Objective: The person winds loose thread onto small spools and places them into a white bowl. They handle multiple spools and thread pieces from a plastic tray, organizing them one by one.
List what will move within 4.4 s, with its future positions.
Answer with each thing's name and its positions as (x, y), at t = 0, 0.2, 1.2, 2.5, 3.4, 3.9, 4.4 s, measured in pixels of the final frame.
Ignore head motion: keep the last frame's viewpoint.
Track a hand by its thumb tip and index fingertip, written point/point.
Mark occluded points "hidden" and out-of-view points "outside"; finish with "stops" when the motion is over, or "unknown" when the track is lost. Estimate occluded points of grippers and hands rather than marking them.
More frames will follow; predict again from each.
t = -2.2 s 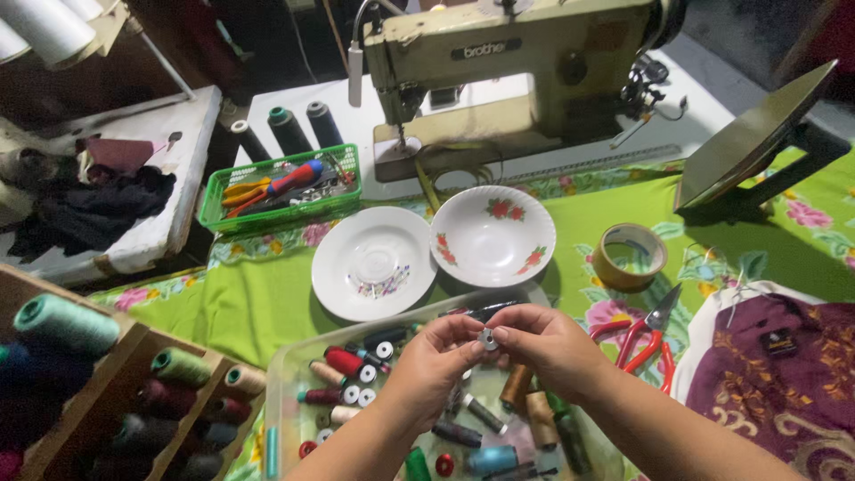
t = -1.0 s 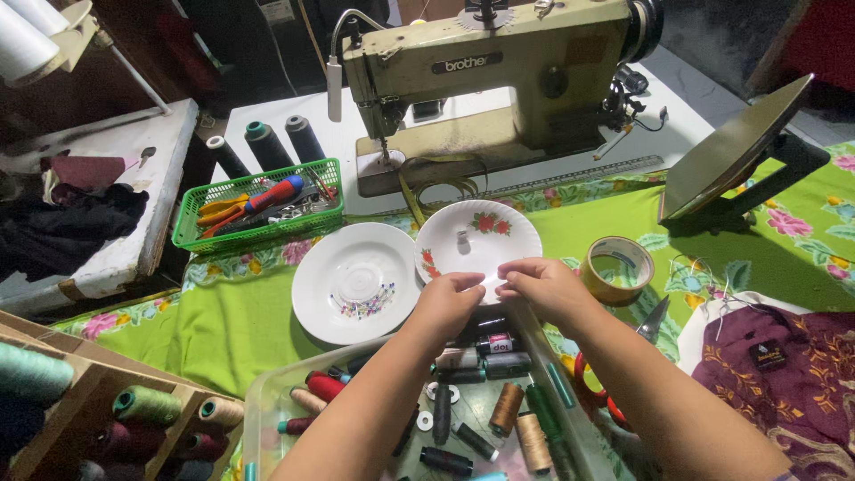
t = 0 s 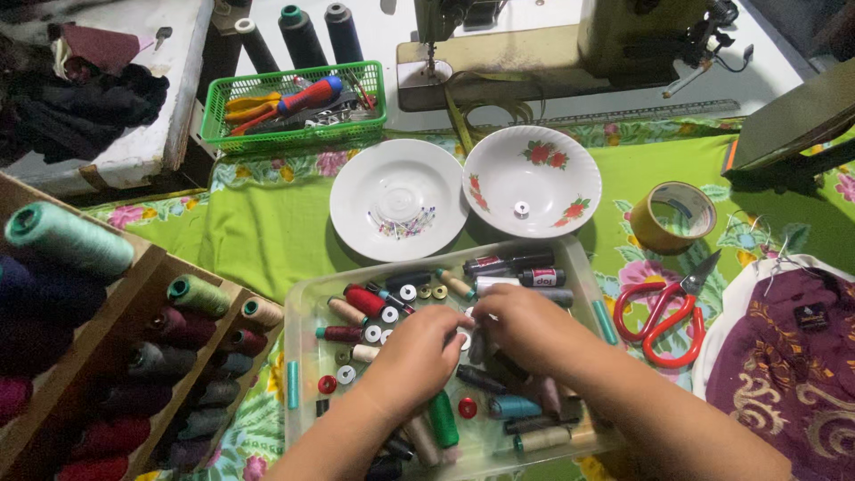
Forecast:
small silver metal bobbin: (464, 339) (464, 338) (465, 330) hidden hidden hidden (409, 310)
left hand: (464, 338)/(468, 325) (454, 360)/(455, 336) (462, 351)/(457, 322) (437, 325)/(434, 311) (431, 320)/(427, 308) (452, 345)/(449, 331) (429, 314)/(425, 299)
right hand: (492, 332)/(474, 317) (475, 350)/(475, 337) (473, 348)/(459, 310) (575, 280)/(571, 278) (592, 276)/(568, 288) (480, 352)/(477, 350) (583, 294)/(556, 304)

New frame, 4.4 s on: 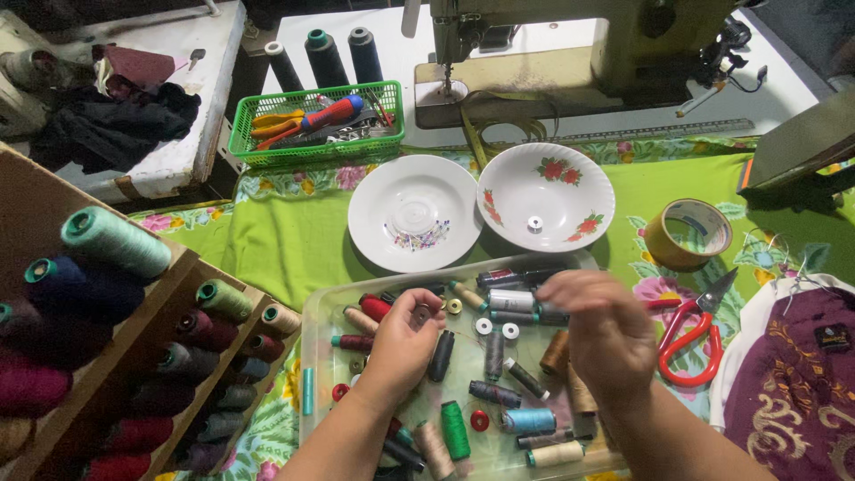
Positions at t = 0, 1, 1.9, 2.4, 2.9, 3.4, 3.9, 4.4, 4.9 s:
small silver metal bobbin: (421, 315) (479, 348) (476, 334) hidden hidden hidden (436, 319) (463, 345) (467, 364)
left hand: (442, 319)/(438, 304) (474, 358)/(469, 343) (471, 348)/(469, 329) (477, 357)/(472, 347) (457, 333)/(457, 325) (490, 364)/(496, 355) (438, 320)/(452, 300) (462, 354)/(477, 307) (468, 366)/(471, 317)
right hand: (598, 302)/(570, 311) (484, 364)/(481, 339) (480, 363)/(477, 327) (492, 346)/(491, 342) (555, 309)/(545, 311) (526, 320)/(521, 314) (522, 300)/(525, 317) (477, 369)/(463, 333) (478, 380)/(474, 356)

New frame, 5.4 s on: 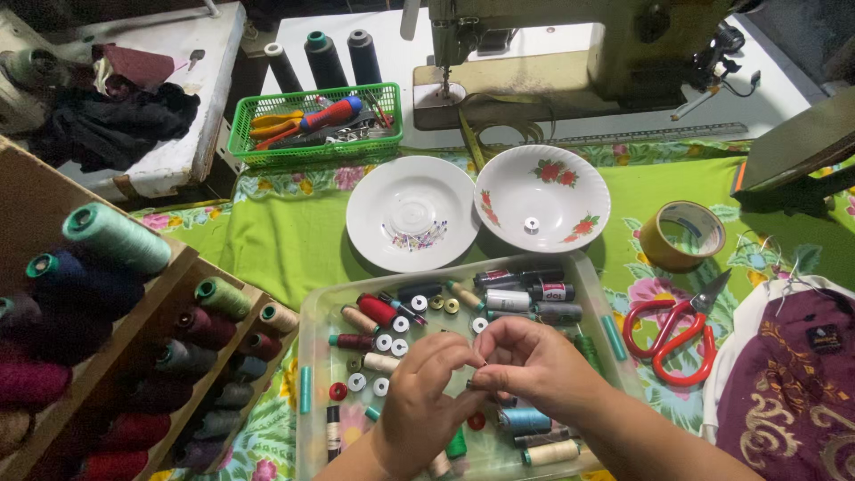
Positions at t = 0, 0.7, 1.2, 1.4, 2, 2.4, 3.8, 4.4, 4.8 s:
small silver metal bobbin: (473, 383) (463, 343) (467, 345) (465, 343) (461, 340) hidden (465, 353) (471, 353) (462, 342)
left hand: (487, 389)/(474, 357) (449, 351)/(456, 335) (463, 358)/(464, 342) (458, 354)/(462, 335) (458, 351)/(462, 333) (465, 371)/(472, 356) (457, 358)/(465, 341) (462, 365)/(472, 348) (456, 352)/(458, 335)
right hand: (482, 376)/(483, 355) (479, 360)/(479, 353) (477, 365)/(474, 359) (483, 366)/(473, 357) (478, 371)/(474, 362) (488, 364)/(476, 352) (488, 362)/(485, 356) (487, 348)/(490, 344) (490, 376)/(481, 367)

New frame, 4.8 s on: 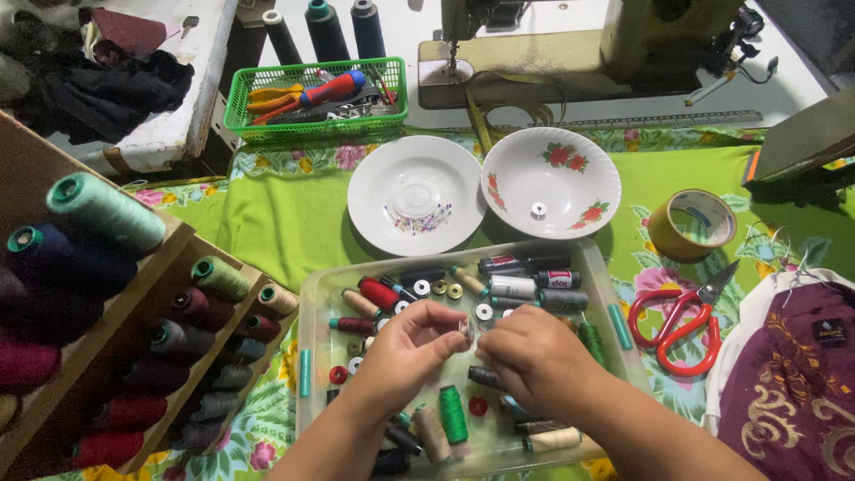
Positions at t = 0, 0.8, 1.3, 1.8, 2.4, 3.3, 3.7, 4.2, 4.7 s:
small silver metal bobbin: (465, 329) (480, 352) (477, 353) (472, 344) (472, 342) (479, 348) (479, 351) (472, 339) (468, 331)
left hand: (459, 339)/(462, 321) (471, 366)/(474, 349) (471, 362)/(478, 342) (464, 357)/(467, 339) (462, 353)/(465, 335) (473, 362)/(475, 347) (471, 363)/(478, 343) (463, 348)/(467, 330) (465, 340)/(466, 322)
right hand: (494, 363)/(485, 354) (494, 347)/(491, 338) (491, 342)/(490, 335) (497, 350)/(488, 339) (493, 355)/(488, 345) (496, 356)/(488, 346) (495, 344)/(492, 336) (491, 355)/(490, 346) (491, 366)/(484, 359)

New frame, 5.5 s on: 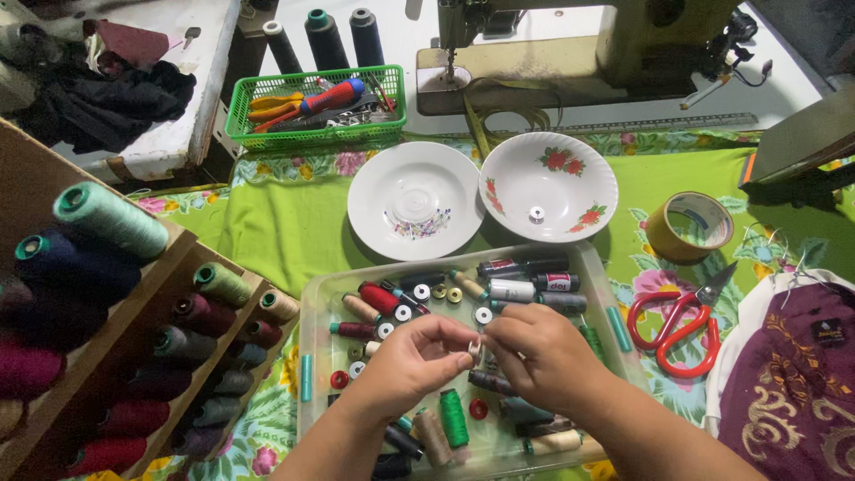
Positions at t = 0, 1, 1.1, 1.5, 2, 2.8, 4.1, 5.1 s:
small silver metal bobbin: (474, 349) (471, 333) (472, 338) (476, 342) (478, 352) (469, 340) (481, 350) (581, 319)
left hand: (467, 358)/(473, 341) (468, 341)/(468, 322) (463, 346)/(466, 327) (470, 355)/(470, 336) (472, 363)/(476, 347) (467, 344)/(466, 327) (466, 351)/(468, 336) (519, 327)/(516, 312)
right hand: (491, 347)/(490, 340) (487, 377)/(482, 364) (485, 358)/(487, 352) (484, 374)/(481, 361) (490, 350)/(488, 342) (488, 371)/(483, 363) (477, 368)/(477, 336) (542, 312)/(530, 313)

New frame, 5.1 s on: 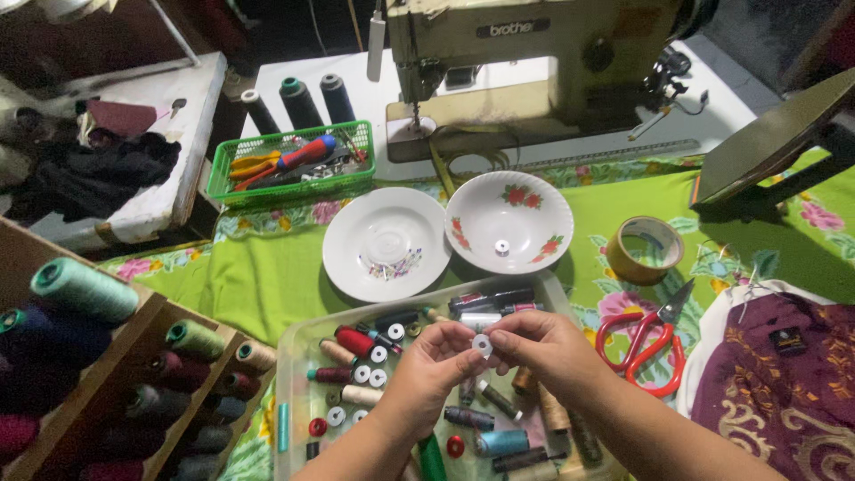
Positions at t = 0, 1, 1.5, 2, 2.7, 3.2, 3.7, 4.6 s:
small silver metal bobbin: (482, 345) (557, 231) (482, 237) stops
small silver metal bobbin: hidden (494, 343) (494, 343) hidden hidden (439, 387) (431, 383) (408, 363)
left hand: (473, 353)/(472, 339) (521, 249)/(521, 248) (516, 258)/(518, 251) (495, 308)/(496, 298) (449, 404)/(450, 385) (429, 406)/(426, 375) (420, 396)/(422, 381) (417, 378)/(411, 353)
right hand: (496, 337)/(487, 339) (540, 259)/(528, 248) (546, 262)/(533, 248) (510, 303)/(504, 301) (479, 360)/(472, 358) (442, 391)/(434, 373) (440, 396)/(439, 384) (475, 474)/(468, 465)

